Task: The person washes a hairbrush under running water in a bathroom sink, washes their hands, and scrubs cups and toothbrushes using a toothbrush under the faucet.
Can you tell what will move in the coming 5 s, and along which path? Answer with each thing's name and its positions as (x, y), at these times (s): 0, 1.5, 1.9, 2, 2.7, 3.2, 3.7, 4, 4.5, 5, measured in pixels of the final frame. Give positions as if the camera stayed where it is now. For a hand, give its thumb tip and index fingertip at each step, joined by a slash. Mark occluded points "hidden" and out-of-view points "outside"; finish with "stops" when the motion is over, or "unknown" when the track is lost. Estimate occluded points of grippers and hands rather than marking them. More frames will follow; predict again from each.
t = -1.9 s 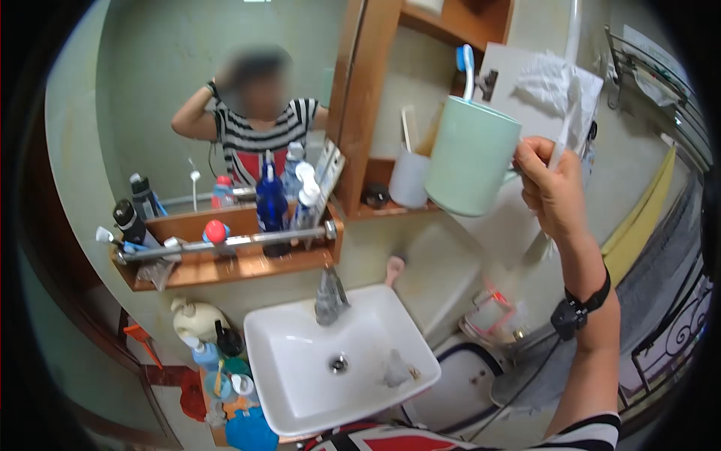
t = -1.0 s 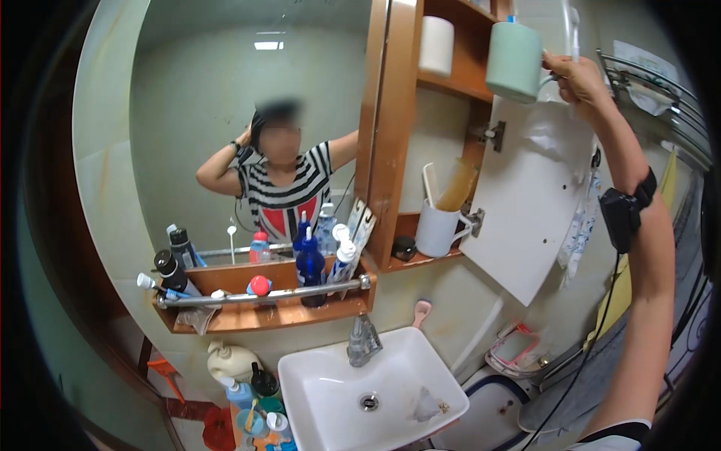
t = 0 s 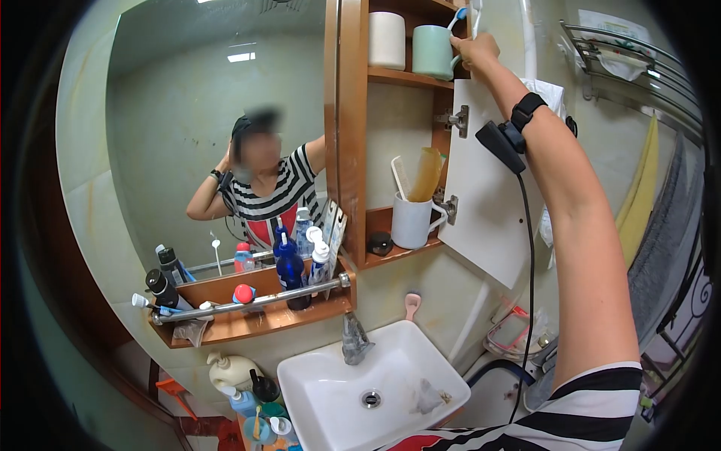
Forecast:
cream white mug: (386, 41) hidden (414, 57) (415, 58) (419, 67) (431, 71) (387, 339) (378, 388) (364, 393) (357, 392)
white toothbrush: (477, 23) hidden (455, 83) (456, 87) (460, 97) (482, 104) (442, 345) (412, 387) (375, 326) (374, 334)

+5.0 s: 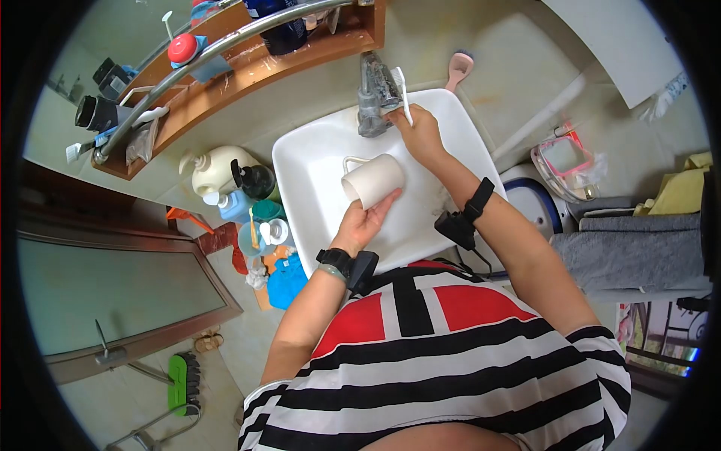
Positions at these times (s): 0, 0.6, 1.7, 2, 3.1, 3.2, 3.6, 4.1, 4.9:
white toothbrush: (404, 98) (408, 145) (396, 159) (381, 179) (398, 156) (396, 161) (382, 171) (398, 158) (397, 152)
left hand: (373, 188)/(384, 179) (383, 182)/(391, 172) (375, 180)/(379, 169) (375, 173)/(384, 167) (376, 183)/(375, 169) (379, 184)/(377, 169) (369, 185)/(363, 163) (362, 187)/(361, 166) (364, 177)/(365, 156)
right hand: (392, 112)/(388, 114) (422, 166)/(418, 143) (416, 193)/(391, 163) (413, 192)/(389, 168) (426, 184)/(400, 155) (422, 188)/(395, 160) (420, 182)/(393, 162) (427, 178)/(401, 158) (420, 173)/(396, 153)

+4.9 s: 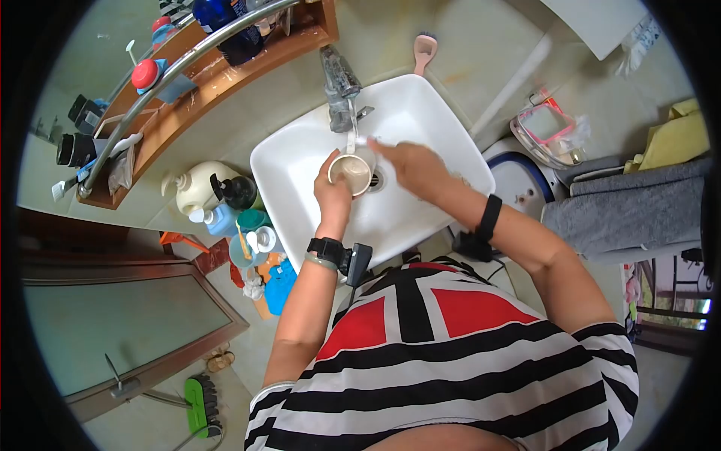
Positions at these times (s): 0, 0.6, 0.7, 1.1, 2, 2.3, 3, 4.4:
white toothbrush: (370, 142) (373, 131) (373, 129) (384, 126) (376, 138) (365, 145) (375, 134) (379, 134)
left hand: (341, 172)/(340, 151) (338, 174)/(330, 143) (334, 173)/(321, 141) (335, 174)/(323, 144) (340, 174)/(328, 158) (347, 175)/(341, 154) (343, 174)/(338, 155) (336, 167)/(335, 145)
right hand: (396, 159)/(369, 142) (398, 144)/(377, 128) (398, 146)/(376, 127) (384, 142)/(380, 135) (386, 158)/(380, 144) (386, 162)/(371, 140) (388, 160)/(371, 134) (391, 157)/(378, 134)

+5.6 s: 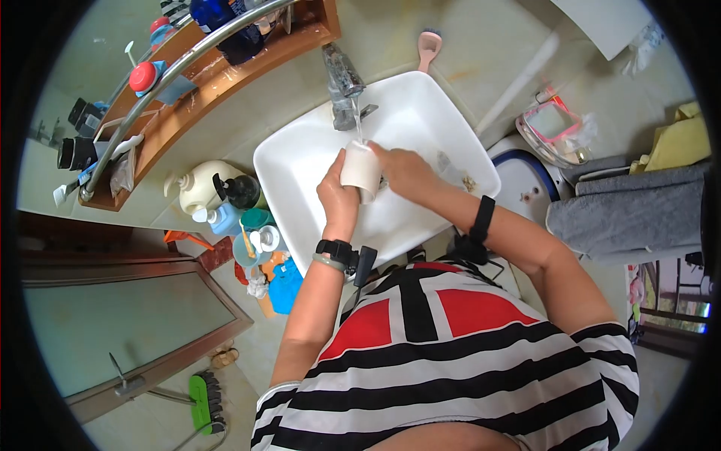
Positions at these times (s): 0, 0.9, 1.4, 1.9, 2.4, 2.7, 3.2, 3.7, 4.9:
cream white mug: (362, 171) (367, 178) (355, 179) (351, 182) (351, 195) stops
white toothbrush: (365, 145) (361, 137) (376, 97) (377, 154) (367, 169) (375, 167) (385, 169) (375, 178) (386, 184)
left hand: (349, 170)/(342, 149) (343, 182)/(341, 163) (342, 186)/(339, 175) (335, 186)/(340, 177) (339, 199)/(325, 189) (235, 187)/(249, 193) (158, 179)/(169, 185) (165, 180)/(175, 182) (168, 195)/(182, 196)
right hand: (388, 160)/(370, 140) (369, 148)/(366, 138) (372, 107)/(372, 97) (371, 154)/(379, 159) (365, 178)/(366, 174) (380, 177)/(373, 173) (388, 180)/(380, 174) (379, 187)/(372, 181) (370, 203)/(381, 196)

